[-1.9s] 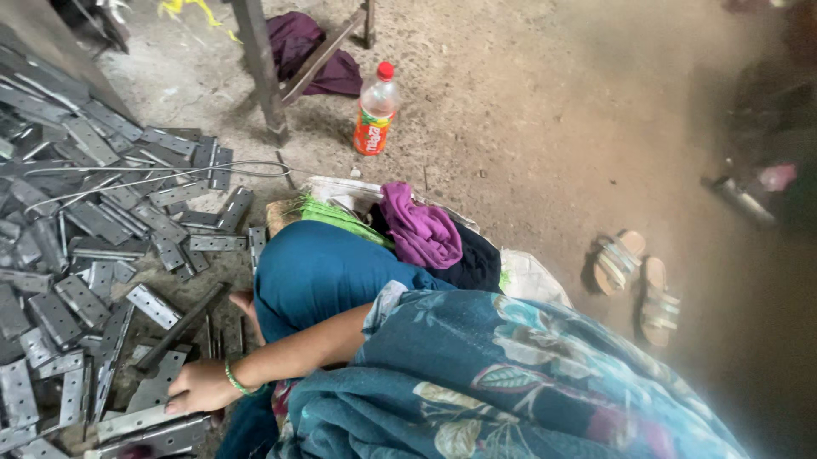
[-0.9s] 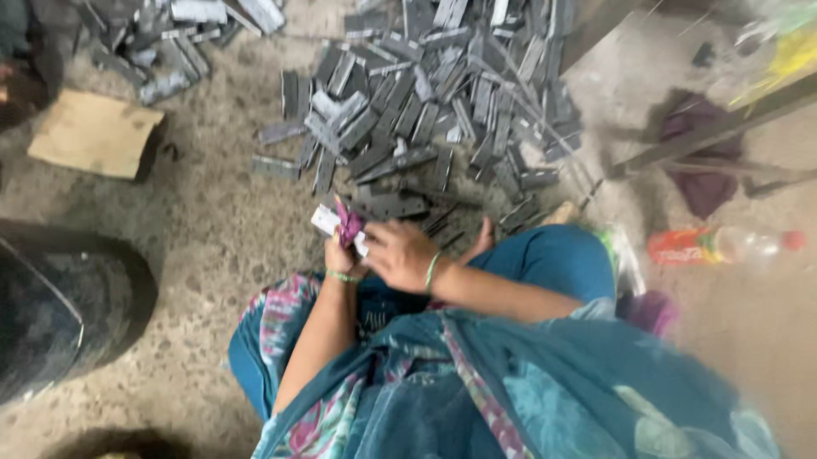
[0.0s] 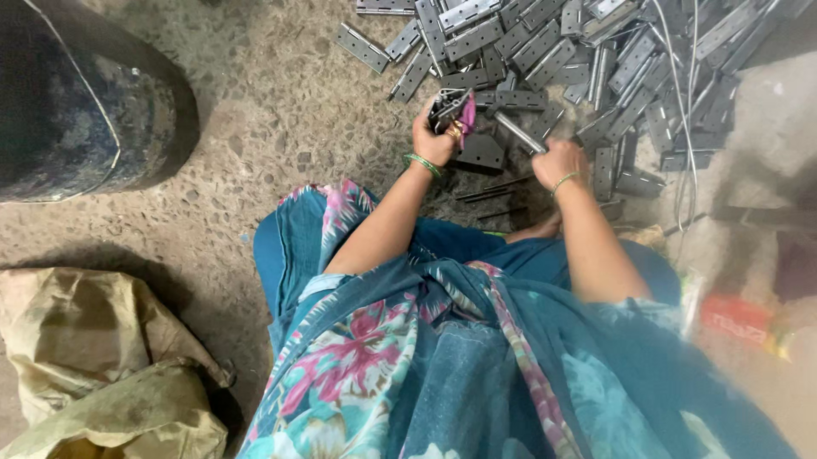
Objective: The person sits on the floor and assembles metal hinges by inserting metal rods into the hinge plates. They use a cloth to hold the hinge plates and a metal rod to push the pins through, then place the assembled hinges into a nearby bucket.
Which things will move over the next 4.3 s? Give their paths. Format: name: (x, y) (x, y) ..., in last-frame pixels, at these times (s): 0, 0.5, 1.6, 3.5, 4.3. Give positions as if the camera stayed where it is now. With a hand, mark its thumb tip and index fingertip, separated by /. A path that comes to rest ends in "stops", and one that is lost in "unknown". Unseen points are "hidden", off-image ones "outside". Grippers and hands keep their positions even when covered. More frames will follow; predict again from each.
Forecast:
large steel bolt: (521, 133) (520, 120) (553, 94) (527, 162) (527, 162)
stack of steel hinges: (448, 110) (458, 132) (459, 125) hidden hidden
left hand: (460, 120)/(455, 94) (461, 139)/(458, 108) (460, 135)/(463, 105) (54, 109)/outside (415, 139)/(409, 105)
right hand: (539, 153)/(544, 147) (504, 159)/(513, 151) (514, 143)/(513, 141) (619, 177)/(643, 159) (608, 160)/(624, 147)

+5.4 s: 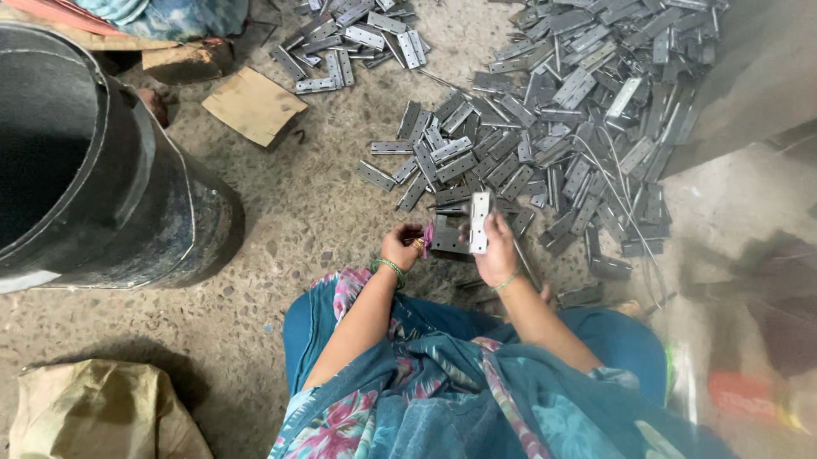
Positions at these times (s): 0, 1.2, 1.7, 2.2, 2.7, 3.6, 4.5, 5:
stack of steel hinges: (480, 222) (431, 265) (428, 231) (422, 206) (422, 207) (414, 219) (413, 251) (414, 250)
steel hinge: hidden hidden hidden hidden (567, 201) (520, 177) (464, 249) (436, 251)
left hand: (429, 234)/(425, 219) (426, 238)/(429, 236) (405, 211)/(409, 218) (413, 198)/(425, 194) (416, 194)/(427, 192) (405, 209)/(412, 203) (422, 232)/(421, 229) (426, 232)/(418, 224)
right hand: (491, 217)/(478, 206) (437, 267)/(441, 257) (469, 225)/(471, 226) (510, 203)/(532, 202) (531, 209)/(544, 211) (530, 194)/(513, 188) (462, 249)/(466, 258) (441, 254)/(440, 247)

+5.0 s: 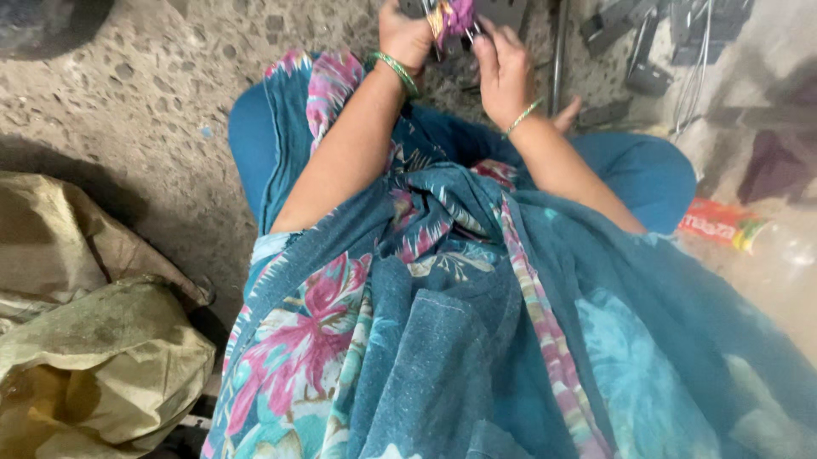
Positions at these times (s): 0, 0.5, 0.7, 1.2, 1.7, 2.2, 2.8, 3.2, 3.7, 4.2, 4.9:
stack of steel hinges: (434, 26) (439, 1) (439, 13) outside outside outside (426, 12) outside outside outside outside
steel hinge: (474, 31) (495, 2) outside hidden hidden hidden hidden hidden hidden hidden hidden
steel hinge: hidden hidden hidden hidden outside outside (504, 1) hidden hidden hidden hidden
steel hinge: hidden hidden hidden hidden hidden hidden hidden hidden hidden (674, 6) (518, 0)
right hand: (482, 37)/(478, 25) (526, 4)/(504, 13) (476, 20)/(482, 7) outside outside outside (516, 19)/(518, 8) (557, 11)/outside (659, 72)/(658, 56) (658, 6)/outside (524, 21)/(508, 22)

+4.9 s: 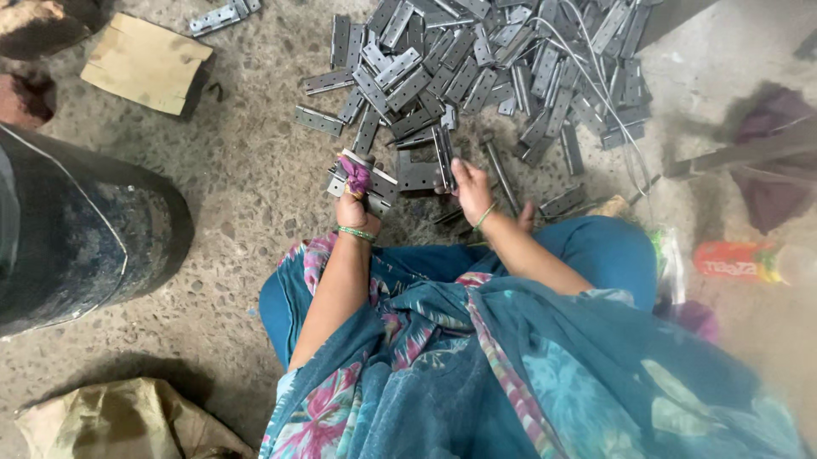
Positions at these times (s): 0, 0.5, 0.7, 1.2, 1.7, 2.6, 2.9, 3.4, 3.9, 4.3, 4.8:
stack of steel hinges: (364, 184) (382, 198) (382, 197) (372, 183) (358, 165) (342, 156) (333, 167) (339, 189) (347, 191) (341, 191) (349, 196)
steel hinge: (443, 156) (403, 180) (412, 190) hidden hidden hidden hidden hidden hidden hidden hidden
steel hinge: (562, 201) (562, 201) (562, 201) (562, 201) hidden hidden (518, 155) (419, 153) (433, 185) (412, 177) (415, 185)
left hand: (362, 172)/(364, 157) (381, 179)/(381, 165) (391, 183)/(384, 166) (350, 175)/(368, 165) (350, 156)/(359, 142) (339, 148)/(349, 138) (328, 156)/(341, 148) (328, 178)/(345, 166) (336, 179)/(358, 169) (334, 180)/(351, 170) (337, 181)/(358, 176)
right hand: (452, 166)/(443, 170) (426, 186)/(428, 176) (416, 195)/(426, 195) (411, 182)/(411, 181) (551, 158)/(566, 168) (541, 154)/(551, 159) (526, 131)/(521, 133) (433, 169)/(440, 145) (433, 183)/(440, 188) (438, 187)/(443, 183) (434, 205)/(437, 200)

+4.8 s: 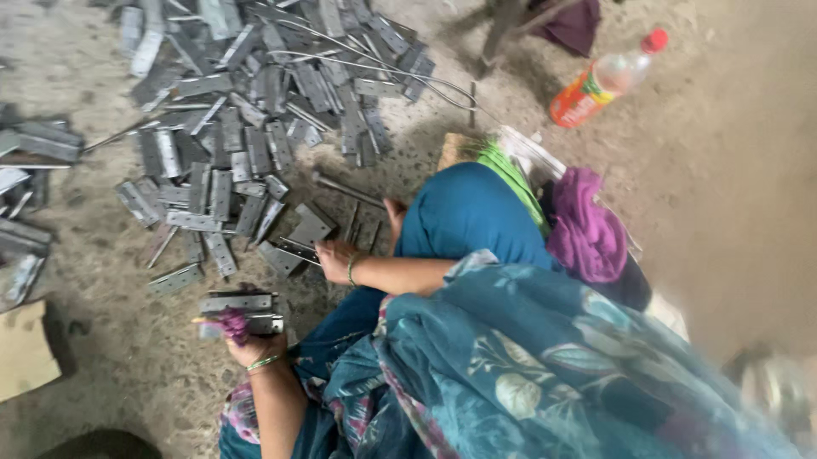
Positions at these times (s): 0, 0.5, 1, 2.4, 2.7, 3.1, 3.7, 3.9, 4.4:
stack of steel hinges: (243, 315) (252, 298) (252, 295) (250, 268) (246, 263) (243, 273) (247, 287) stops
steel hinge: (297, 250) (270, 282) (284, 285) hidden hidden hidden hidden hidden hidden
steel hinge: hidden hidden hidden (338, 88) (341, 82) (295, 118) (282, 202) (307, 223) (292, 221)
left hand: (219, 315)/(236, 292) (249, 282)/(239, 270) (255, 284)/(242, 267) (243, 264)/(246, 258) (240, 261)/(243, 255) (235, 269)/(236, 263) (234, 287)/(239, 280) (230, 288)/(238, 280) (236, 286)/(230, 276)
right hand: (317, 259)/(317, 253) (294, 270)/(297, 262) (293, 252)/(294, 256) (323, 101)/(344, 69) (335, 102)/(353, 73) (310, 113)/(305, 124) (303, 208)/(307, 219) (309, 216)/(313, 228) (305, 228)/(314, 232)

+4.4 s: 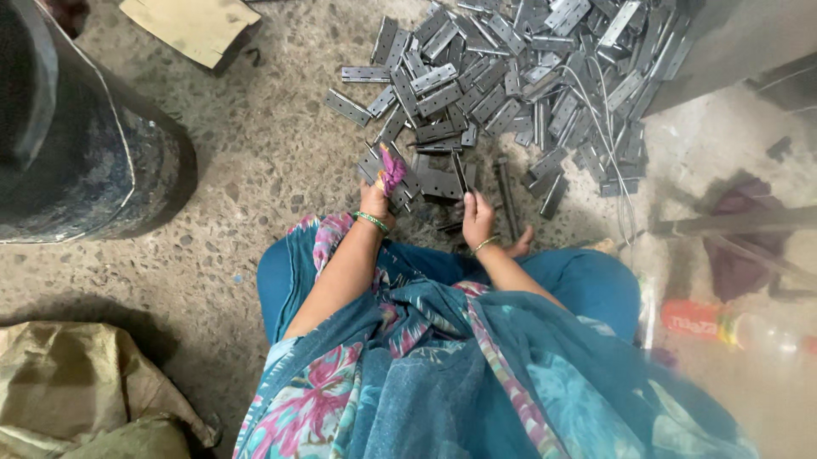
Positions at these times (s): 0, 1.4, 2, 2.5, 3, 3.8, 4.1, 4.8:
large steel bolt: (506, 200) (506, 200) (506, 200) (506, 200) (506, 200) (506, 200) (506, 172) (519, 117)
stack of steel hinges: (388, 176) (393, 180) (390, 182) (378, 183) (435, 206) (445, 161) stops
steel hinge: (460, 173) (437, 196) (439, 179) hidden hidden hidden hidden hidden
left hand: (391, 166)/(387, 154) (414, 183)/(399, 157) (385, 170)/(390, 159) (386, 176)/(384, 162) (449, 205)/(439, 193) (452, 170)/(446, 144) (450, 174)/(444, 151) (448, 174)/(439, 148)
right hand: (463, 187)/(459, 196) (459, 189)/(450, 192) (469, 181)/(461, 182) (392, 224)/(394, 201) (440, 230)/(440, 212) (462, 181)/(463, 153) (509, 194)/(516, 185) (521, 142)/(520, 134)

